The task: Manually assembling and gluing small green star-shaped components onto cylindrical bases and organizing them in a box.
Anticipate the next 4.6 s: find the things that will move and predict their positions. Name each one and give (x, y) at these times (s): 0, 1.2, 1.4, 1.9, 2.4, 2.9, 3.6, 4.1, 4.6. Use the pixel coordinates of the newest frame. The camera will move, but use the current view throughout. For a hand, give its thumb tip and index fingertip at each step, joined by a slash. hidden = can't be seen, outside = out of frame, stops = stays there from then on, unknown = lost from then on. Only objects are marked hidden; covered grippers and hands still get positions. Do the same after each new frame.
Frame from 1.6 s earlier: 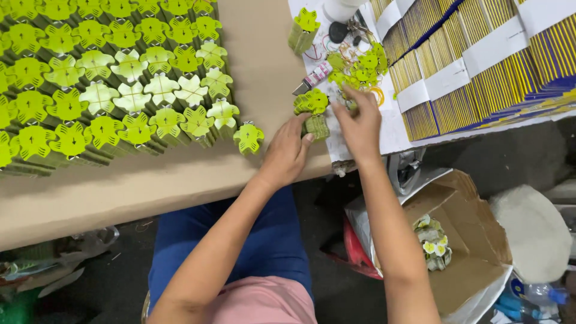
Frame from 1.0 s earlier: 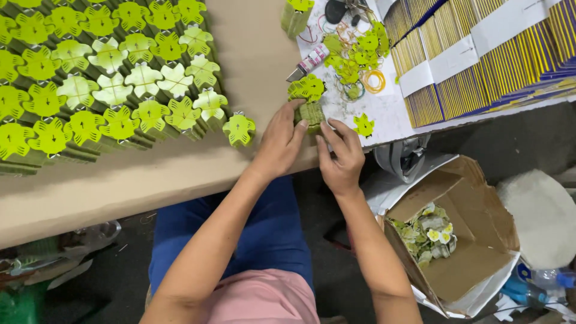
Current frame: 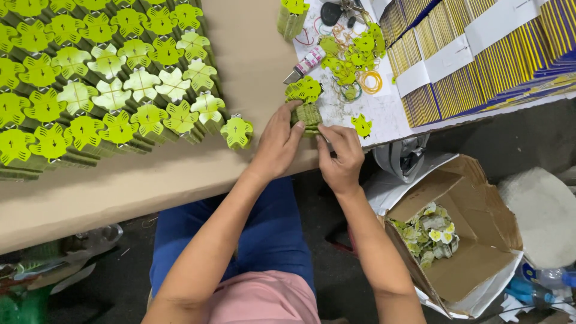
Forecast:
stack of green star-shaped cutouts: (308, 116) (314, 120) (313, 125) (315, 127) (317, 128) (314, 126) (310, 136) stops
single green star-shaped cutout: (313, 131) (381, 112) stops
left hand: (301, 123)/(298, 103) (306, 127)/(303, 104) (310, 136)/(304, 107) (305, 141)/(300, 113) (306, 147)/(311, 108) (302, 147)/(307, 107) (309, 151)/(306, 117) (304, 154)/(298, 118) (302, 152)/(297, 116)
right hand: (320, 137)/(322, 126) (346, 131)/(360, 95) (317, 141)/(320, 105) (317, 142)/(331, 104) (317, 147)/(332, 108) (313, 147)/(327, 107) (314, 151)/(328, 112) (313, 153)/(328, 120) (310, 152)/(326, 119)

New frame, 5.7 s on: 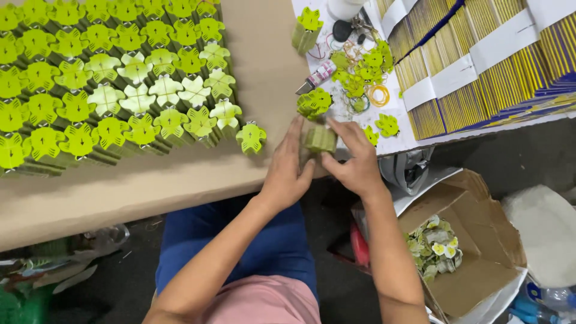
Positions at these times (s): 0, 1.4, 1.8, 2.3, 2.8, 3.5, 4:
stack of green star-shaped cutouts: (320, 140) (313, 142) (342, 107) (324, 89) (332, 114) (354, 170) (316, 139)
left hand: (312, 161)/(300, 118) (303, 158)/(305, 124) (308, 124)/(290, 96) (311, 91)/(288, 83) (329, 117)/(308, 110) (348, 176)/(334, 148) (318, 159)/(304, 108)
right hand: (326, 152)/(333, 118) (317, 156)/(325, 127) (343, 117)/(345, 103) (329, 92)/(330, 96) (339, 121)/(332, 125) (363, 175)/(363, 162) (324, 162)/(338, 111)

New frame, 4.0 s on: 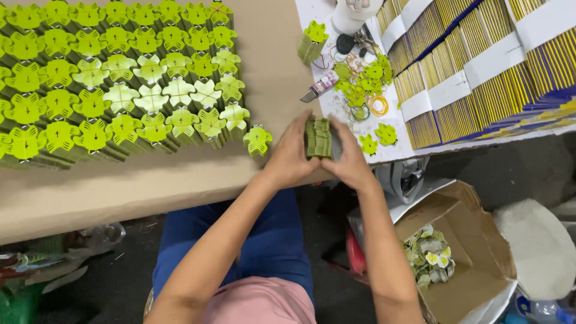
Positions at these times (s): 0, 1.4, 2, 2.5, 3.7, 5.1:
single green star-shaped cutout: (368, 144) (368, 144) (368, 144) (368, 144) (368, 144) (332, 121)
left hand: (320, 158)/(308, 108) (316, 156)/(305, 104) (320, 165)/(320, 112) (319, 165)/(318, 109) stops
right hand: (326, 161)/(340, 113) (324, 156)/(329, 100) (321, 159)/(341, 113) (318, 160)/(339, 110) (328, 161)/(334, 115) (340, 126)/(339, 114)

